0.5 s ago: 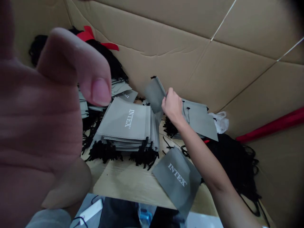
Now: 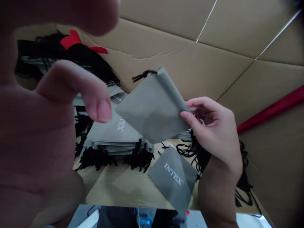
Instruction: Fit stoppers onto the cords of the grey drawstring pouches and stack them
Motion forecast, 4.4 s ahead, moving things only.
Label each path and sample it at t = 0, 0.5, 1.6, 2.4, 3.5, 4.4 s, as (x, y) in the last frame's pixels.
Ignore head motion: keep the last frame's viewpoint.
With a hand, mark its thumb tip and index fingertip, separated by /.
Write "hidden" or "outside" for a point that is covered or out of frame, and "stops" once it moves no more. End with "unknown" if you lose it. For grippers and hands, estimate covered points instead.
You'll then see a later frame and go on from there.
grey INTEX drawstring pouch: (153, 108) (150, 168) (180, 161) (180, 159) (176, 165) (176, 163)
right hand: (181, 113)/(183, 109) (166, 137)/(166, 132) (175, 128)/(189, 124) (186, 126)/(186, 127) (184, 132)/(181, 139) (185, 129)/(181, 135)

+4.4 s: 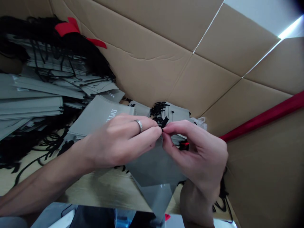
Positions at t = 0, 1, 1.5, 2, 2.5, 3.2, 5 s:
grey INTEX drawstring pouch: (154, 165) (160, 159) (154, 161) (117, 191) (115, 193) (129, 167) (142, 186)
left hand: (154, 132)/(151, 143) (157, 133)/(156, 140) (165, 142)/(161, 144) (156, 139)/(151, 156) (151, 150)/(145, 154) (158, 139)/(154, 148) (173, 107)/(136, 138)
right hand: (168, 133)/(163, 138) (169, 137)/(169, 139) (178, 132)/(180, 132) (162, 146)/(166, 145) (159, 167)/(167, 135) (162, 142)/(167, 135) (142, 156)/(156, 140)

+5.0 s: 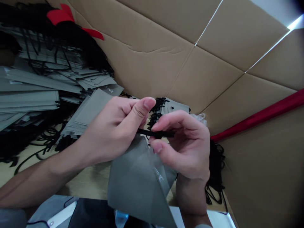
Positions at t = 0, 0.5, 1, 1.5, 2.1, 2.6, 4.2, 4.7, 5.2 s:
grey INTEX drawstring pouch: (137, 181) (133, 175) (132, 178) (132, 180) (138, 168) (129, 177) (141, 177) (141, 179) (140, 175)
left hand: (170, 99)/(131, 132) (158, 87)/(125, 127) (153, 91)/(125, 128) (159, 100)/(132, 133) (162, 91)/(127, 126) (162, 126)/(162, 124) (161, 109)/(141, 136) (167, 102)/(136, 132) (151, 94)/(135, 126)
right hand: (138, 150)/(153, 134) (153, 139)/(160, 132) (160, 138)/(164, 136) (153, 142)/(153, 139) (152, 142)/(158, 121) (163, 127)/(162, 125) (152, 138)/(157, 137) (148, 146)/(162, 130) (154, 135)/(163, 118)

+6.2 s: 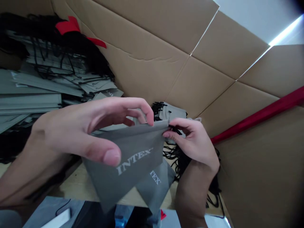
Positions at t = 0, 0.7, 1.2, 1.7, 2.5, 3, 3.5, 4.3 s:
grey INTEX drawstring pouch: (128, 161) (147, 167) (154, 156) (155, 158) (153, 161) (157, 164) (157, 162) (156, 165)
left hand: (140, 138)/(135, 118) (167, 132)/(166, 126) (169, 131)/(164, 131) (162, 129)/(163, 133) (153, 132)/(153, 140) (151, 130)/(150, 137) (151, 134)/(150, 144) (152, 134)/(149, 145)
right hand: (162, 133)/(166, 132) (162, 127)/(165, 122) (167, 129)/(164, 128) (167, 130)/(164, 130) (163, 135)/(160, 136) (161, 133)/(159, 133) (164, 137)/(163, 140) (166, 131)/(161, 136)

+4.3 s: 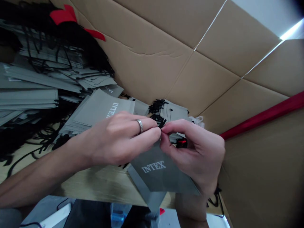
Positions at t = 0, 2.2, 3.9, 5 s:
grey INTEX drawstring pouch: (157, 168) (105, 172) (108, 168) (113, 157)
right hand: (168, 131)/(163, 137) (153, 145)/(160, 125) (156, 133)/(169, 123) (166, 121)/(168, 124)

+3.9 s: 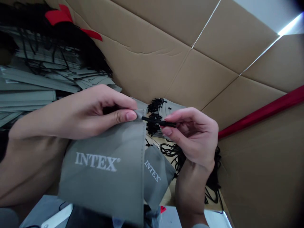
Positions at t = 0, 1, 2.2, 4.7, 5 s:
grey INTEX drawstring pouch: (105, 166) (110, 155) (100, 176) (115, 150) (129, 144)
left hand: (140, 116)/(119, 127) (132, 124)/(132, 131) (144, 130)/(141, 139) unknown
right hand: (153, 131)/(166, 121) (162, 118)/(165, 122) (149, 137)/(157, 125) (157, 120)/(159, 120) (153, 124)/(156, 121)

